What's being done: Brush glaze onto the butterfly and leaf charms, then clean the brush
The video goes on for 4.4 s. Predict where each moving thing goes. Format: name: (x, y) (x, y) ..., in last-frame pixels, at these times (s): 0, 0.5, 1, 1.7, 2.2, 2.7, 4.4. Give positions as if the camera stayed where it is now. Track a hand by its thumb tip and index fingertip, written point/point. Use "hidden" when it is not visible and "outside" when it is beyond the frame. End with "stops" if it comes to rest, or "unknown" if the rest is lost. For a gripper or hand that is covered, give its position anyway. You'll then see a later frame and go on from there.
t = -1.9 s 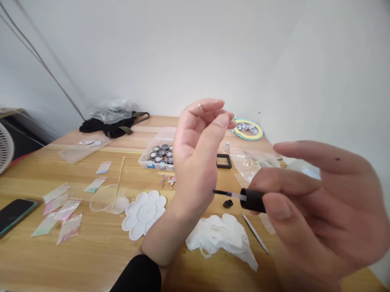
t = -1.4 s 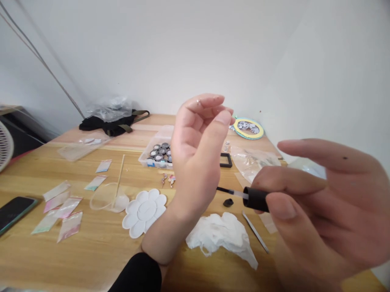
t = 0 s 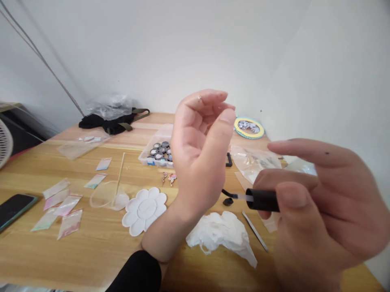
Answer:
black-capped glaze brush: hidden hidden (255, 203) (250, 191) hidden hidden hidden
left hand: (235, 100)/(230, 102) (235, 103)/(233, 101) (234, 98)/(226, 101) (236, 102)/(228, 102) (227, 108)/(228, 103) (225, 107)/(224, 103) (229, 106)/(233, 104)

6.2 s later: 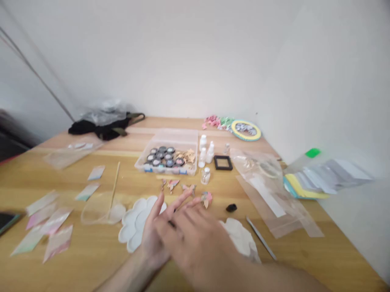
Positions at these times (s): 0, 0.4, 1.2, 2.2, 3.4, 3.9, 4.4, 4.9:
black-capped glaze brush: (172, 225) (183, 232) hidden (181, 238) (182, 234) (180, 237) (180, 236) (182, 239)
left hand: (168, 194)/(194, 194) (164, 186)/(182, 187) (170, 238)/(178, 243) (186, 248)/(190, 224) (184, 243)/(190, 215) (185, 252)/(194, 214) (184, 260)/(193, 214) (187, 263)/(197, 218)
right hand: (170, 233)/(157, 223) (226, 212)/(217, 199) (230, 231)/(224, 218) (220, 245)/(216, 212) (207, 242)/(203, 215) (206, 250)/(204, 224) (202, 249)/(200, 223) (204, 252)/(203, 223)

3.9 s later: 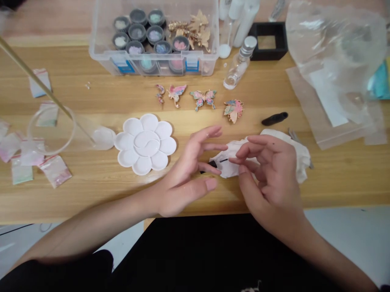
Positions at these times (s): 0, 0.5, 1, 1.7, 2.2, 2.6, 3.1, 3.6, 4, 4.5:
black-capped glaze brush: (211, 165) (212, 165) (215, 167) (216, 170) (221, 171) (221, 174) (225, 171) (230, 168) hidden hidden
crumpled white tissue: (265, 152) (267, 153) (266, 152) (266, 151) (272, 157) (270, 157) (273, 158) (276, 157) stops
left hand: (220, 181)/(230, 129) (219, 188)/(228, 130) (224, 191)/(234, 135) (209, 173)/(235, 140) (212, 173)/(250, 134) (227, 182)/(243, 133) (223, 176)/(263, 132) (224, 172)/(258, 137) (231, 171)/(256, 142) (228, 168)/(253, 140)
right hand: (241, 170)/(246, 143) (234, 168)/(237, 142) (237, 171)/(245, 142) (246, 173)/(261, 145) (234, 175)/(244, 145) (234, 176)/(243, 146) (235, 173)/(245, 145) (241, 173)/(251, 144) (232, 174)/(240, 139) (232, 173)/(240, 132)

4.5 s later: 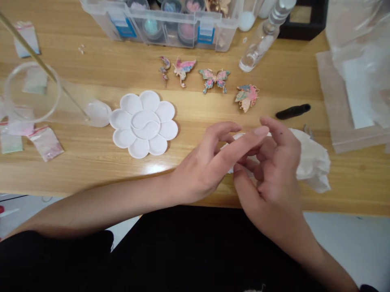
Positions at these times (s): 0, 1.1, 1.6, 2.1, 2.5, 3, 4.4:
left hand: (232, 161)/(273, 128) (231, 162)/(269, 128) (229, 161)/(267, 125) (234, 164)/(265, 129) (234, 165)/(261, 131) (233, 163)/(264, 129) (224, 158)/(246, 109)
right hand: (236, 166)/(256, 119) (232, 168)/(250, 119) (228, 171)/(242, 121) (232, 169)/(253, 116) (232, 167)/(251, 119) (226, 171)/(243, 119) (240, 167)/(258, 124)

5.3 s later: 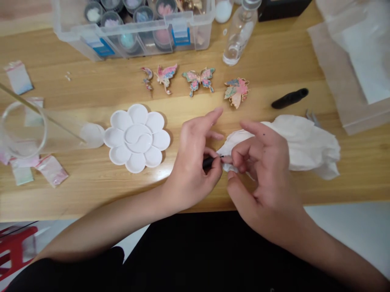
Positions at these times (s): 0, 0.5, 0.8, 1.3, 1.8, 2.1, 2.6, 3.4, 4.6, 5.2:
black-capped glaze brush: (208, 162) (209, 163) (209, 163) (212, 163) (215, 162) (217, 161) (214, 163) (225, 177) (221, 190) (223, 191)
left hand: (221, 159)/(230, 111) (220, 160)/(232, 113) (218, 160)/(235, 114) (219, 162)/(238, 121) (218, 163)/(240, 126) (217, 163)/(238, 122) (222, 167)/(238, 119) (236, 176)/(215, 92) (228, 177)/(229, 109) (231, 173)/(229, 116)
right hand: (233, 173)/(235, 128) (231, 172)/(231, 127) (233, 173)/(233, 125) (228, 171)/(228, 125) (227, 171)/(223, 123) (226, 173)/(230, 116) (265, 170)/(282, 166) (233, 181)/(251, 134) (221, 191)/(234, 137) (227, 193)/(230, 140)

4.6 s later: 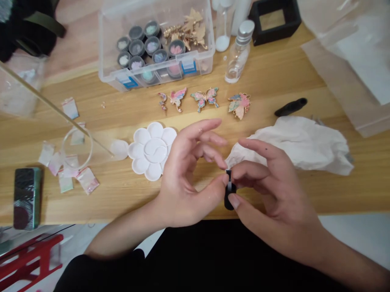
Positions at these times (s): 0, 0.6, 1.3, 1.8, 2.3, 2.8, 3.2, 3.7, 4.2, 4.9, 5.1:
black-capped glaze brush: (230, 194) (232, 195) (242, 197) (255, 187) (260, 174) (273, 167) (282, 168) (283, 196) (282, 200) (278, 201) (278, 201)
left hand: (235, 181)/(228, 125) (238, 178)/(231, 129) (225, 163)/(220, 127) (218, 146)/(224, 139) (210, 144)/(211, 137) (205, 141)/(205, 137) (205, 141)/(206, 135) (209, 157)/(236, 143) unknown
right hand: (230, 196)/(237, 146) (236, 197)/(234, 149) (247, 195)/(241, 146) (256, 168)/(227, 150) (264, 125)/(219, 139) (285, 111)/(214, 119) (297, 101)/(210, 127) (227, 202)/(214, 153) (232, 196)/(213, 143) (233, 195)/(211, 150) (234, 193)/(212, 152)

